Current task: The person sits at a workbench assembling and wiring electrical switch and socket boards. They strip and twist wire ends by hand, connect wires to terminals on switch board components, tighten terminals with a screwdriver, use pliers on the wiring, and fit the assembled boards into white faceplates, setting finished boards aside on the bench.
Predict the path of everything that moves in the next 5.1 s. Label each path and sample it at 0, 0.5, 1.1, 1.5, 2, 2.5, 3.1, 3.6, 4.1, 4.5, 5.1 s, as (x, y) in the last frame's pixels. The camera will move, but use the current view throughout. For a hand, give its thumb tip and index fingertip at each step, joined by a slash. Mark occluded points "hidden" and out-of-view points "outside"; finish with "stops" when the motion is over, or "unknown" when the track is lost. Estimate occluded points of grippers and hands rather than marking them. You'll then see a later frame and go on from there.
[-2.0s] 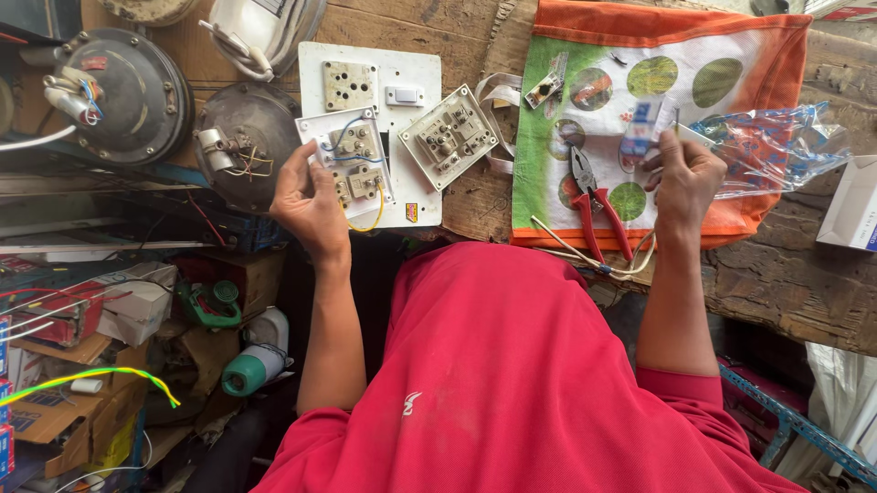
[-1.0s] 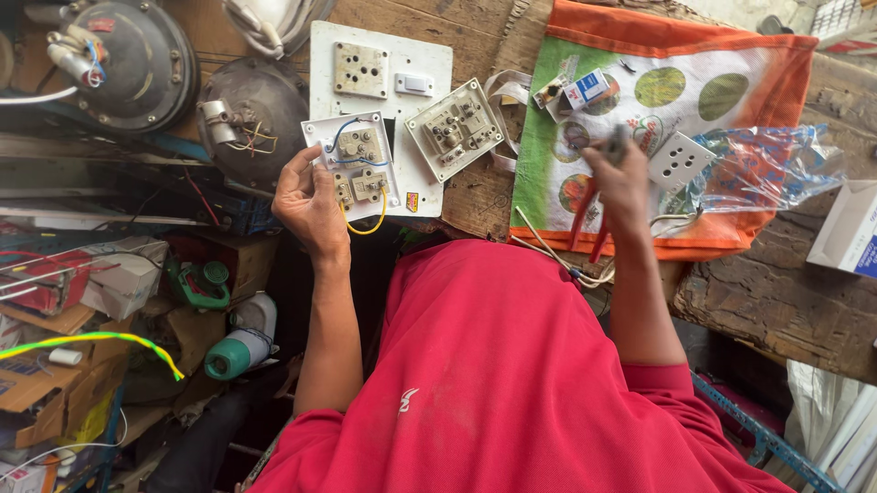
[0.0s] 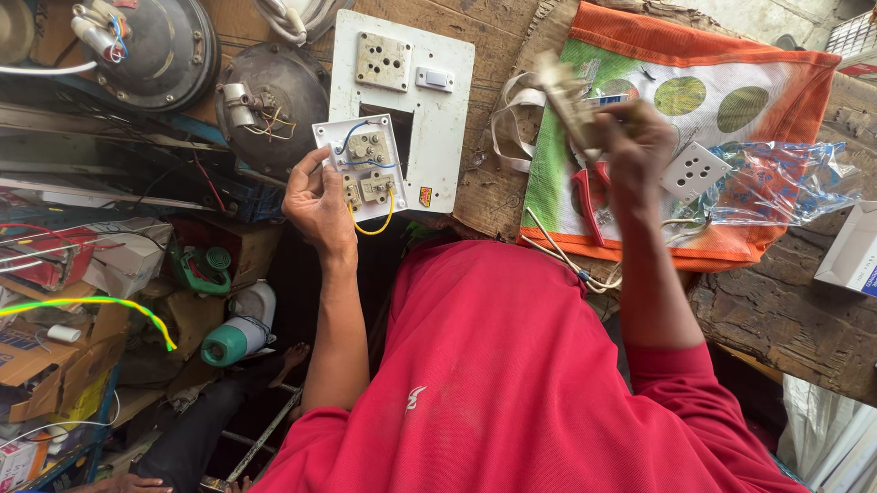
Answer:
white switch board with blue and yellow wires: (362, 167) (441, 153) (510, 152) (515, 143) stops
beige switch board: (567, 107) (657, 129) (650, 148) stops
red-handled pliers: (589, 185) (589, 185) (589, 185) (604, 150) (597, 153) (612, 171) (529, 286) (576, 371) (524, 406) (507, 400) (441, 472)
yellow screwdriver: (576, 150) (651, 156) (566, 161) stops
left hand: (331, 168)/(327, 150) (410, 148)/(392, 111) (498, 159)/(483, 117) (475, 404)/(468, 398) outside/(693, 463) (522, 268)/(521, 262) (555, 249)/(559, 230) (439, 278)/(430, 266) (377, 318)/(359, 298) (354, 329)/(340, 310) (327, 366)/(327, 349)
right hand: (601, 118)/(599, 114) (646, 158)/(660, 146) (590, 206)/(606, 185) (591, 192)/(610, 178) (606, 191)/(628, 174) (612, 190)/(614, 188) (540, 320)/(537, 295) (568, 378)/(567, 376) (502, 414)/(500, 408) (487, 384)/(488, 375) (420, 463)/(421, 453)

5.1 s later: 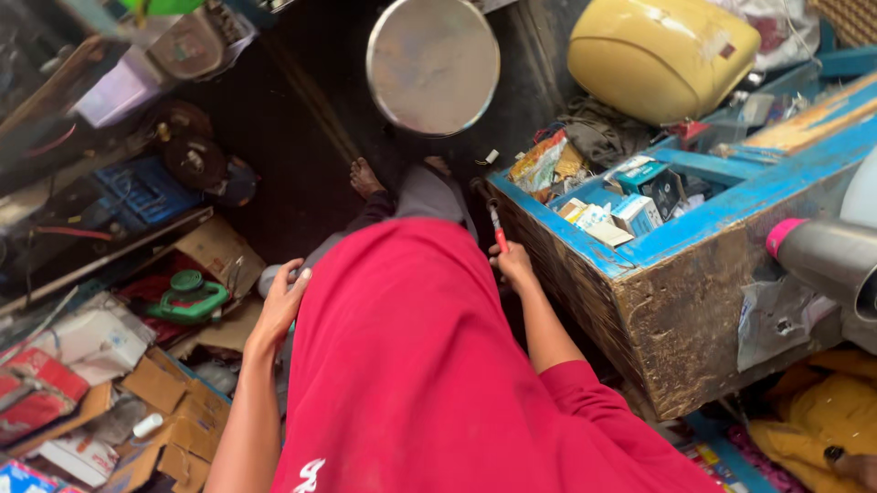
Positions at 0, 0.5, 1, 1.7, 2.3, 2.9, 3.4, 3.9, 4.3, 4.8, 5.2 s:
red-handled pliers: (499, 234) (523, 181) (525, 168) (539, 141) (516, 79) outside outside outside outside outside outside
red wire: hidden (546, 133) (546, 133) (530, 106) (476, 110) outside outside outside outside outside outside
left hand: (310, 269)/(306, 260) (479, 182)/(479, 178) (539, 131)/(538, 127) (550, 108)/(539, 107) (479, 116)/(478, 131) outside outside outside outside outside outside
right hand: (493, 254)/(488, 248) (500, 185)/(503, 174) (514, 169)/(514, 167) (528, 148)/(522, 145) (496, 100)/(484, 105) outside outside outside outside outside outside

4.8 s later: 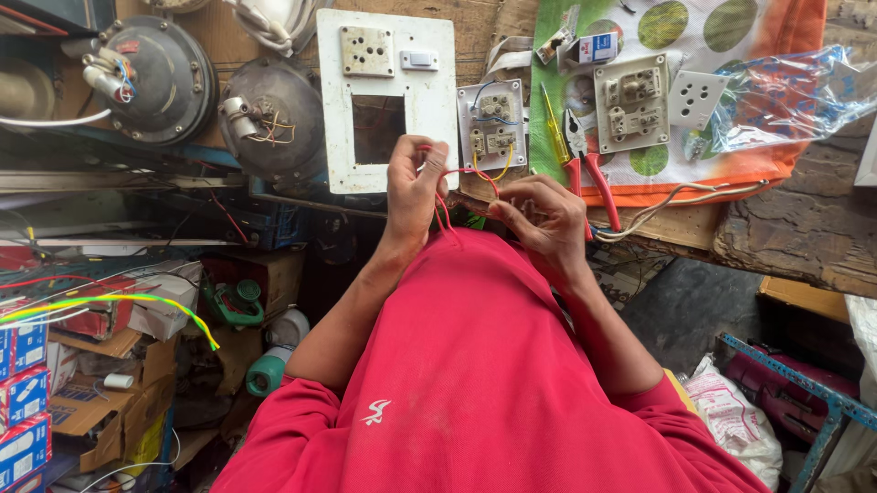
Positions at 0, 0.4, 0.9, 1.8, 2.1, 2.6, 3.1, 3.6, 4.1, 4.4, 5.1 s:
red wire: (459, 189) (462, 236) (466, 246) (473, 238) (471, 239) (477, 243) (479, 247) (488, 235) (512, 227) (510, 222) (533, 207)
left hand: (442, 144)/(439, 148) (470, 215)/(477, 213) (459, 207)/(469, 201) (470, 205)/(468, 197) (462, 197)/(462, 189) (470, 202)/(475, 196) (472, 204)/(477, 202) (485, 203)/(486, 196) (482, 229)/(485, 214) (503, 228)/(499, 204) (482, 225)/(489, 232)
right hand: (491, 204)/(501, 194) (490, 227)/(499, 220) (477, 224)/(484, 215) (500, 197)/(499, 188) (489, 207)/(491, 195) (487, 187)/(495, 184) (499, 197)/(491, 192) (504, 187)/(499, 195) (561, 150)/(555, 164) (511, 197)/(512, 150) (664, 109)/(643, 117)

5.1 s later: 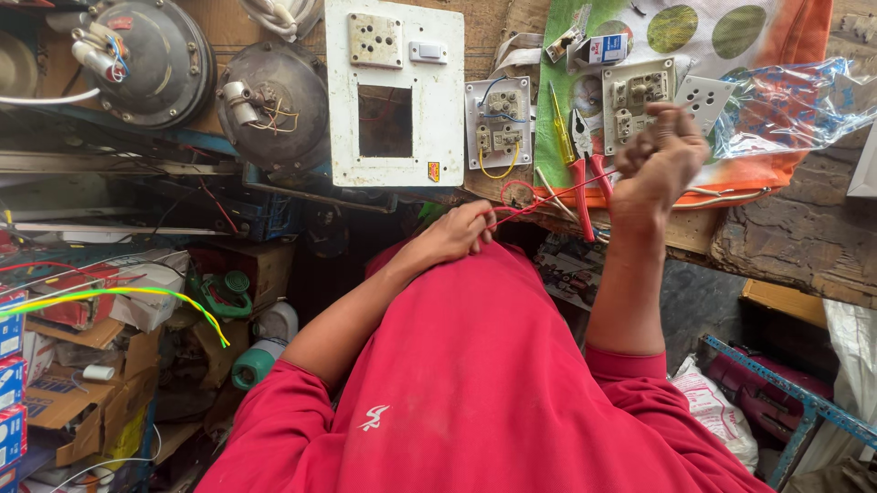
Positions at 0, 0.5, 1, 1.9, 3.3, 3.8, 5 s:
white switch board with blue and yellow wires: (499, 123) (499, 123) (500, 117) (507, 86) (506, 83) (508, 83) (488, 75)
red wire: (534, 203) (517, 220) (525, 215) (577, 149) (607, 112) (542, 147) (538, 142)
left hand: (482, 219)/(488, 227) (478, 215)/(468, 211) (465, 186)/(467, 189) (450, 50)/(529, 63) (457, 48)/(528, 65) (458, 53)/(526, 61) (428, 53)/(503, 52)
right hand: (670, 107)/(649, 114) (512, 151)/(528, 144) (524, 129)/(520, 129) (580, 123)/(574, 94) (543, 147)/(540, 124) (547, 141)/(551, 124) (556, 116)/(563, 103)

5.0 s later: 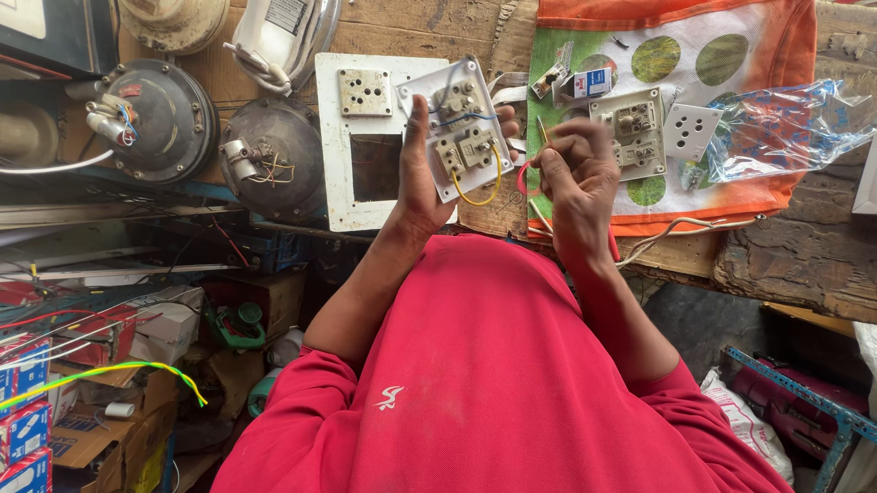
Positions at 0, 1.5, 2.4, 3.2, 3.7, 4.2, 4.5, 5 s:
red wire: (523, 178) (514, 198) (506, 204) (498, 198) (502, 194) (517, 180) (504, 189) (495, 207)
left hand: (409, 101)/(483, 92) (447, 117)/(497, 115) (453, 122)/(466, 119) (445, 119)/(460, 115) stops
right hand: (539, 152)/(545, 139) (526, 158)/(527, 149) (559, 142)/(539, 142) (560, 144)/(525, 147) (550, 158)/(533, 153) (518, 160)/(508, 152) (505, 163)/(506, 147) (500, 159)/(505, 148)

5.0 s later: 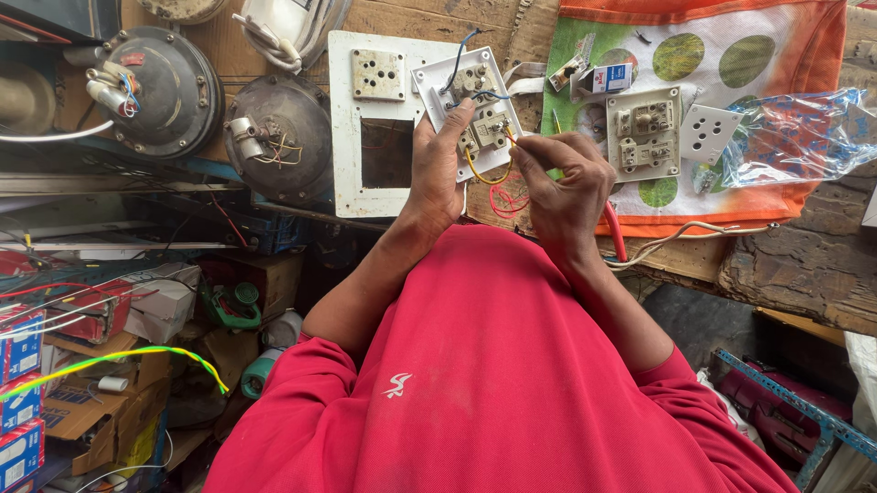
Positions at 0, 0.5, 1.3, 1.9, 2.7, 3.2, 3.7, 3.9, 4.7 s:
white switch board with blue and yellow wires: (469, 114) (468, 112) (462, 102) (459, 101) (437, 123) (410, 109) (408, 107) (408, 107) (423, 100)
yellow screwdriver: (556, 123) (556, 123) (556, 123) (556, 123) (563, 136) (493, 166) (484, 166) (485, 167) (472, 151)
red wire: (507, 199) (487, 191) (492, 196) (482, 191) (478, 196) (462, 195) stops
left hand: (465, 103)/(474, 95) (464, 106)/(469, 93) (484, 134)/(468, 107) (488, 140)/(466, 98) (471, 162)/(437, 124) (440, 142)/(405, 107) (437, 142)/(400, 109) (438, 142)/(400, 105) (443, 137)/(407, 95)
right hand: (515, 149)/(520, 138) (506, 156)/(514, 141) (503, 139)/(508, 143) (532, 155)/(530, 142) (554, 152)/(577, 140) (503, 173)/(496, 158) (502, 176)/(477, 157) (503, 179)/(477, 158) (485, 164)/(482, 145)

